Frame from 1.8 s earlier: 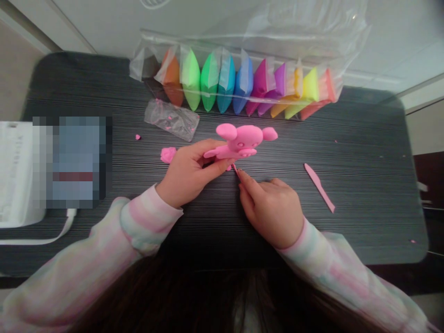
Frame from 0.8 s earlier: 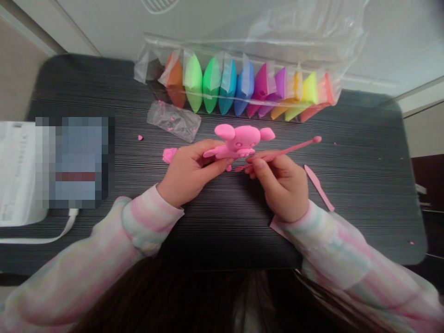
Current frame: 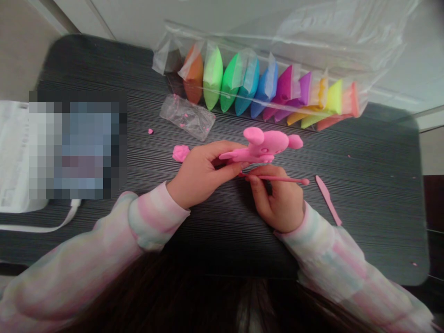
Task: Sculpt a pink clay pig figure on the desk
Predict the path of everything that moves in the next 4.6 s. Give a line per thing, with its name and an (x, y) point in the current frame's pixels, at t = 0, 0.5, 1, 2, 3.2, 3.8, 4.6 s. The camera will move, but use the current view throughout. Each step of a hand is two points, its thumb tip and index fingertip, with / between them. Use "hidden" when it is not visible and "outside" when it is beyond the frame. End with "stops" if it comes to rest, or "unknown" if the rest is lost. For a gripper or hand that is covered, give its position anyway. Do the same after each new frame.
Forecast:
pink clay pig figure: (258, 150) (258, 150) (259, 149) (260, 149) (241, 143) (247, 206) (239, 207)
pink ball-tipped sculpting tool: (275, 179) (270, 179) (274, 181) (274, 178) (281, 166) (284, 182) (284, 182)
left hand: (248, 165)/(251, 160) (247, 165)/(254, 159) (247, 164)/(254, 158) (247, 166)/(254, 160) (244, 159)/(247, 155) (235, 216)/(237, 178) (216, 205)/(219, 197)
right hand: (251, 179)/(248, 179) (249, 180)/(245, 179) (251, 180)/(245, 180) (253, 179)/(248, 178) (289, 165)/(276, 153) (258, 205)/(250, 191) (240, 214)/(242, 195)

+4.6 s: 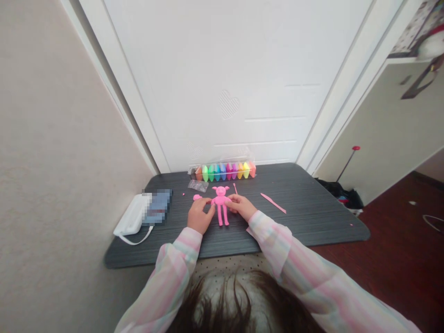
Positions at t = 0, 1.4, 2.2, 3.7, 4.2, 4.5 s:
pink clay pig figure: (221, 202) hidden (224, 210) stops
pink clay lump: (197, 197) (196, 199) (204, 195) (217, 193) (217, 190) (211, 188)
left hand: (214, 205)/(215, 204) (200, 197)/(198, 196) (206, 190)/(206, 193) (215, 187)/(218, 187) (216, 186)/(217, 187) (210, 184)/(213, 182)

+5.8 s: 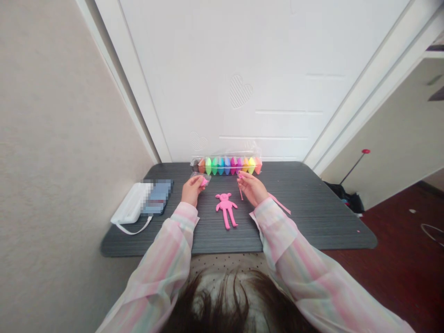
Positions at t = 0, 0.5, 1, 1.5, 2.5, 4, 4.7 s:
rolled pink clay strip: (241, 174) (245, 180) (248, 185) (249, 193) (250, 213) (250, 219) (253, 218)
left hand: (202, 176)/(203, 175) (205, 182)/(203, 180) (205, 186)/(203, 185) (204, 187)/(206, 187) (208, 185)/(205, 186) (208, 185)/(205, 185) (209, 191)/(209, 190)

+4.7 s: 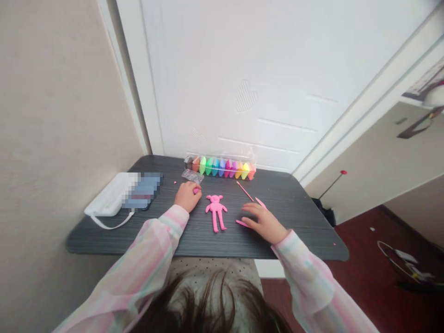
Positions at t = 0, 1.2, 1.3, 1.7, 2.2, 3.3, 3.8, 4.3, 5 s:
pink clay lump: (197, 190) (204, 190) (207, 191) (213, 186) hidden (198, 193) stops
rolled pink clay strip: (242, 223) (237, 198) (235, 199) hidden hidden (240, 199) stops
teardrop-shaped pink clay piece: hidden hidden hidden hidden (218, 184) (195, 202) stops
small pink clay bit: hidden hidden hidden hidden (231, 184) (237, 183) (236, 183) (236, 183) (228, 230)
left hand: (200, 191)/(201, 190) (209, 184)/(209, 187) (213, 186)/(212, 191) (220, 182)/(218, 188) (214, 182)/(214, 185) (192, 201)/(193, 202) (191, 201)/(190, 199) (190, 198)/(189, 198) (226, 232)/(230, 229)
right hand: (242, 217)/(240, 210) (237, 198)/(235, 201) (235, 197)/(233, 199) (220, 186)/(217, 183) (231, 184)/(229, 184) (237, 182)/(233, 185) (235, 184)/(234, 179) (236, 186)/(234, 185) (230, 235)/(229, 231)

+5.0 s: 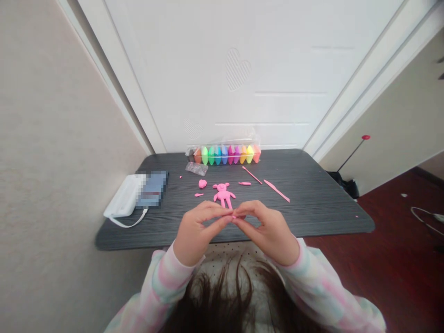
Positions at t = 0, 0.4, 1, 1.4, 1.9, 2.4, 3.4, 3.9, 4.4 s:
small pink clay bit: (233, 216) (233, 218) (274, 191) (245, 176) (245, 188) (238, 216) (252, 198) (251, 200) (247, 205)
left hand: (231, 218)/(235, 216) (234, 223)/(234, 223) (212, 205)/(209, 207) (203, 199)/(203, 201) (207, 198)/(208, 198) (241, 220)/(236, 229) (197, 198)/(199, 204) stops
right hand: (235, 221)/(234, 218) (237, 223)/(229, 220) (276, 191)/(273, 193) (242, 179)/(245, 179) (248, 186)/(242, 190) (240, 214)/(240, 221) (252, 202)/(252, 197) (255, 199)/(250, 197) (246, 205)/(249, 208)

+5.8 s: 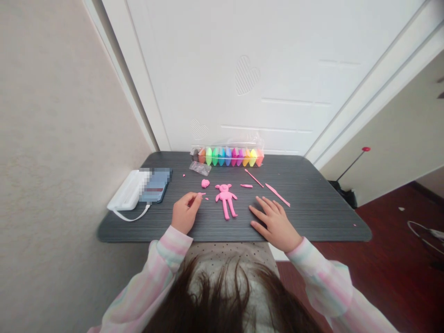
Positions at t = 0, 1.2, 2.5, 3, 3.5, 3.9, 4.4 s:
pink clay pig figure: (225, 197) (225, 197) (241, 209) stops
small pink clay bit: hidden (259, 203) (256, 181) (255, 181) stops
left hand: (201, 196)/(203, 201) (220, 193)/(218, 197) (239, 211)/(234, 203) stops
right hand: (252, 222)/(249, 209) (257, 205)/(255, 202) (260, 178)/(260, 189) (257, 181)/(258, 188) (256, 183)/(260, 194) (256, 177)/(249, 189) (258, 186)/(253, 193)

